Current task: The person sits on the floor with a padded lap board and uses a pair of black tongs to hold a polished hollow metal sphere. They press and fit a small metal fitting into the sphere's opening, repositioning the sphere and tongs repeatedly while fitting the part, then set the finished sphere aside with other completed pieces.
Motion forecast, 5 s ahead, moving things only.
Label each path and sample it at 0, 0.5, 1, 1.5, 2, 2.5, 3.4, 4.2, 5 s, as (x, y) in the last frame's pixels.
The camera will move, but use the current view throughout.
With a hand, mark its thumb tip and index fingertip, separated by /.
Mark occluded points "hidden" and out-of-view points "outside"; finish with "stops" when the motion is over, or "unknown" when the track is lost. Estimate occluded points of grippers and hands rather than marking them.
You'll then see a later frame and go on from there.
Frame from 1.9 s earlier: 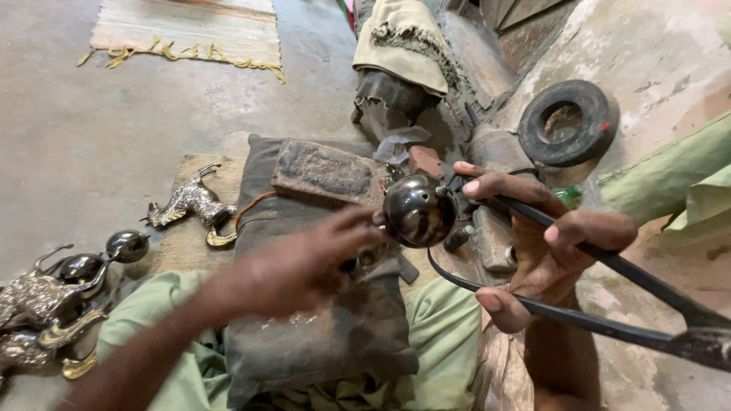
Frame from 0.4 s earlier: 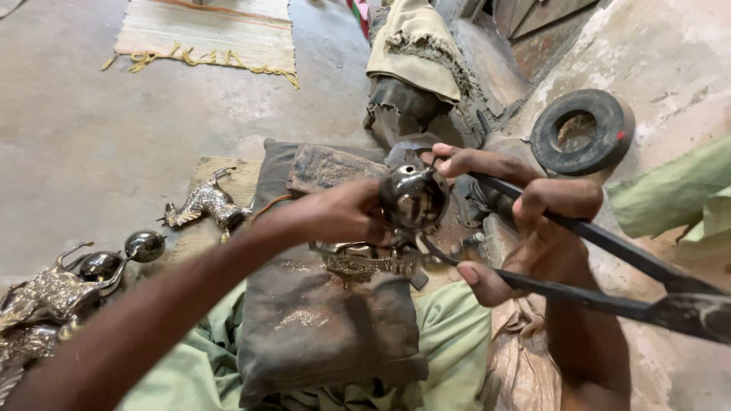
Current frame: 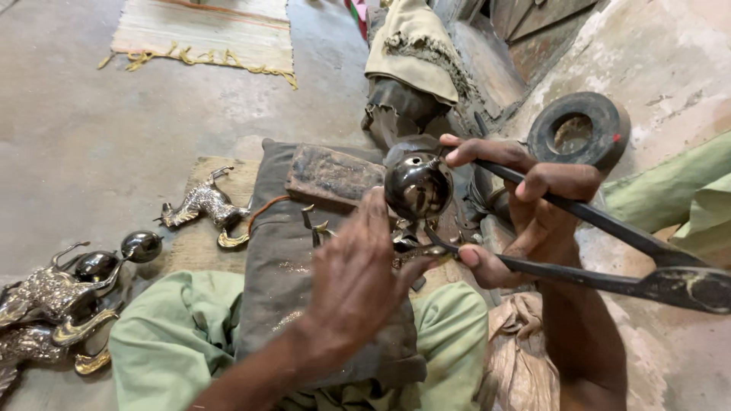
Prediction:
black metal tongs: (605, 251) (614, 246) (628, 135) (424, 210) (445, 182) (544, 124) (580, 329) (547, 330) (541, 299)
metal horse figurine with sphere: (400, 226) (401, 242) (334, 202) (185, 190) (216, 214) (204, 241) stops
metal horse figurine with sphere: (413, 183) (413, 183) (413, 183) (402, 202) (413, 197) (455, 158) (335, 268) (349, 273) (348, 260)
left hand: (441, 261)/(375, 179) (405, 256)/(421, 231) (350, 216)/(360, 184) (208, 176)/(203, 139) (236, 202)/(240, 182) (416, 235)/(395, 168) (406, 246)/(349, 190) (429, 268)/(377, 208) (430, 263)/(369, 201)
right hand: (459, 250)/(527, 183) (477, 257)/(530, 188) (521, 169)/(543, 114) (439, 181)/(425, 193) (464, 162)/(445, 174) (585, 112)/(534, 118) (506, 391)/(534, 257) (465, 390)/(523, 275) (502, 364)/(521, 238)

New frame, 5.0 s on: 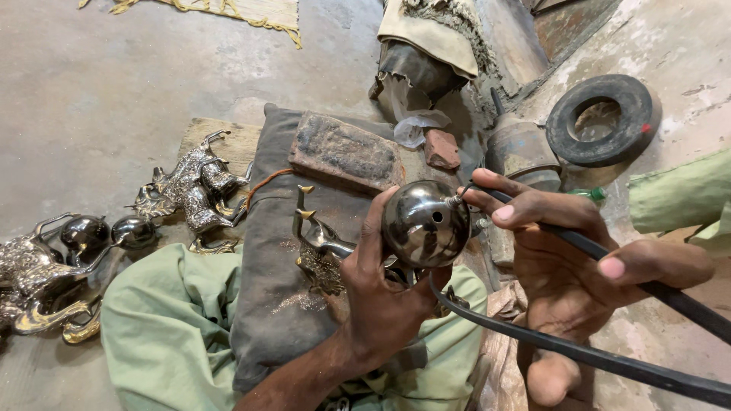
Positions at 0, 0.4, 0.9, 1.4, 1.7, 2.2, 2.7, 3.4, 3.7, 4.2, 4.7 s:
black metal tongs: (605, 320) (605, 317) (611, 312) (589, 294) (560, 272) (564, 285) (526, 288) (536, 209) (506, 94) (529, 50) (547, 38)
metal horse figurine with sphere: (371, 253) (373, 252) (384, 246) (362, 232) (360, 211) (355, 198) (355, 224) (364, 223) (356, 201) (346, 179) (360, 227)
left hand: (455, 257)/(392, 183) (452, 256)/(393, 185) (450, 253)/(417, 176) (349, 224)/(344, 220) (373, 225)/(335, 169) (370, 195)/(352, 147) (369, 207)/(400, 190) (358, 228)/(361, 141) (378, 195)/(362, 116) (351, 154)/(364, 114) (427, 164)/(427, 139)
right hand: (544, 385)/(591, 246) (519, 383)/(592, 255) (479, 302)/(595, 251) (460, 280)/(560, 219) (435, 259)/(547, 212) (417, 264)/(513, 209) (408, 295)/(495, 221) (451, 240)/(504, 154) (433, 154)/(483, 48) (443, 92)/(481, 11) (493, 63)/(506, 18)

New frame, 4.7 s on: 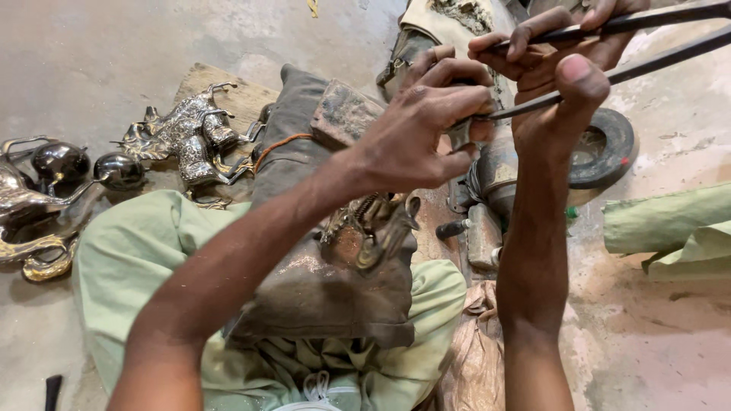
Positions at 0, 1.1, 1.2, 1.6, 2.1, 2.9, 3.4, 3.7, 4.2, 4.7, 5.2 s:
black metal tongs: (617, 51) (636, 102) (635, 101) (643, 93) (631, 75) (639, 99) (645, 107) (647, 111) (665, 139) (654, 137) (629, 163)
metal horse figurine with sphere: (388, 200) (404, 190) (404, 191) (405, 194) (404, 190) (407, 186) (406, 192) (403, 192) (409, 193) (404, 188) (369, 173)
left hand: (468, 149)/(476, 125) (466, 142)/(467, 57) (465, 144)/(464, 57) (470, 141)/(477, 126) (439, 125)/(450, 118) (461, 132)/(455, 68) (463, 137)/(452, 66) (465, 136)/(452, 61) (473, 159)/(465, 67) (423, 169)/(431, 121) (369, 124)/(389, 103)
right hand: (566, 63)/(579, 26) (522, 122)/(594, 57) (525, 126)/(598, 57) (535, 111)/(603, 49) (513, 101)/(576, 34) (513, 124)/(582, 50) (518, 134)/(589, 61) (512, 135)/(589, 60) (535, 157)/(607, 88) (534, 154)/(600, 92) (503, 161)/(594, 97)

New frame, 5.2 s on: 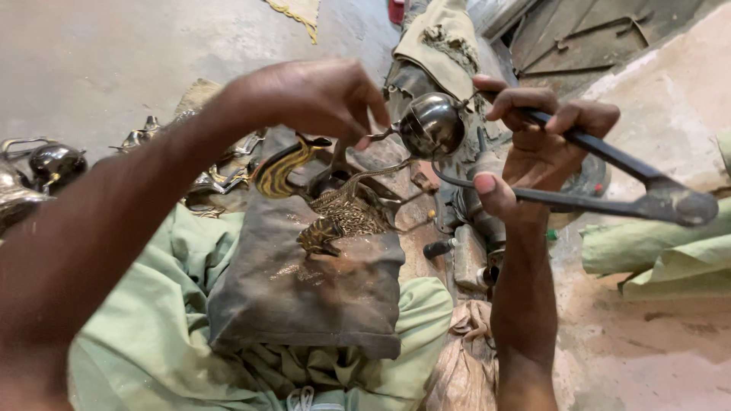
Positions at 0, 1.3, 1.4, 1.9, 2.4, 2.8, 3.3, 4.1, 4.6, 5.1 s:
black metal tongs: (588, 177) (586, 248) (584, 248) (580, 260) (606, 254) (566, 226) (565, 222) (688, 332) (577, 378) (535, 352)
metal horse figurine with sphere: (360, 183) (356, 206) (391, 185) (355, 222) (375, 236) (333, 187) (385, 163) (509, 196) (433, 184) (420, 206)
left hand: (361, 140)/(381, 122) (364, 150)/(373, 137) (378, 193)/(374, 149) (440, 186)/(404, 149) (408, 222)/(409, 166) (326, 160)/(334, 159) (383, 155)/(380, 127) (504, 164)/(499, 157) (439, 194)/(438, 184) (443, 169)/(456, 166)
right hand: (480, 172)/(558, 120) (451, 227)/(554, 173) (452, 229)/(554, 167) (449, 241)/(556, 180) (471, 247)/(570, 175) (444, 215)/(539, 150) (453, 205)/(545, 149) (669, 332)/(685, 302) (552, 376)/(561, 353) (508, 352)/(515, 327)

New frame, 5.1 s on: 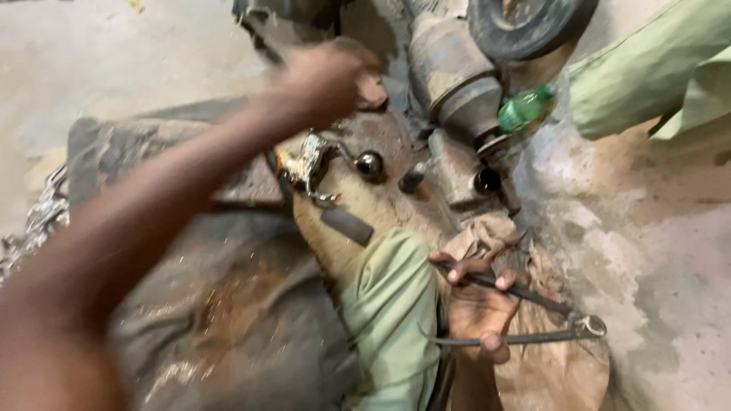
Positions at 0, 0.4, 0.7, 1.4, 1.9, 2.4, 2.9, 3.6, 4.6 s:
black metal tongs: (528, 317) (510, 365) (514, 375) (508, 357) (525, 374) hidden hidden outside hidden
metal horse figurine with sphere: (29, 234) (29, 234) (27, 275) outside outside hidden hidden hidden outside
left hand: (343, 90)/(362, 72) (88, 288)/(103, 258) (131, 281)/(137, 258) outside outside (235, 365)/(166, 245) (211, 372)/(142, 257) (110, 332)/(43, 271) (198, 358)/(196, 234)
right hand: (486, 336)/(496, 286) (466, 383)/(481, 317) (467, 392)/(481, 331) (468, 371)/(478, 311) (482, 405)/(486, 316) unknown

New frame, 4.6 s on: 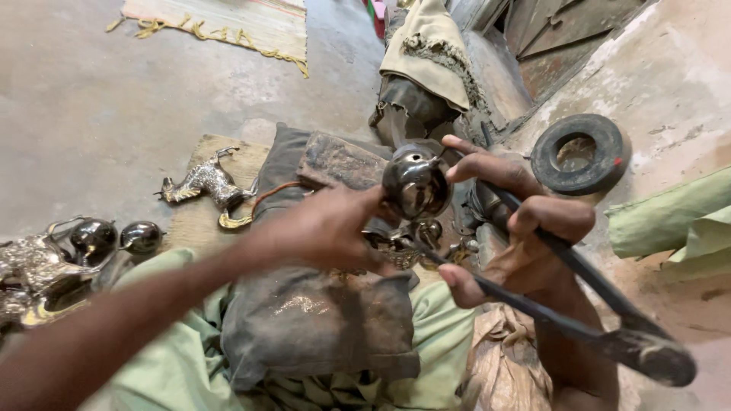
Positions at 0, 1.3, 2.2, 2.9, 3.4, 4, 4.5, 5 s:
black metal tongs: (560, 291) (498, 281) (585, 325) (642, 348) (560, 327) (512, 306) (569, 352) (584, 360)
metal horse figurine with sphere: (400, 223) (353, 227) (398, 238) (435, 190) (413, 192) stops
metal horse figurine with sphere: (209, 186) (209, 186) (209, 186) (209, 186) (210, 185) (211, 185) (214, 141) (236, 90)
left hand: (386, 272)/(395, 208) (301, 191)/(305, 170) (425, 263)/(458, 201) (459, 224)/(487, 214) (447, 147)/(456, 137) (275, 192)/(274, 170) (249, 152)/(225, 127) (245, 104)/(237, 77)
right hand: (440, 274)/(526, 212) (387, 273)/(468, 205) (476, 307)/(569, 247) (599, 344)/(645, 328) (544, 328)/(576, 315) (476, 312)/(525, 281) (507, 338)/(554, 314) (510, 349)/(577, 313)

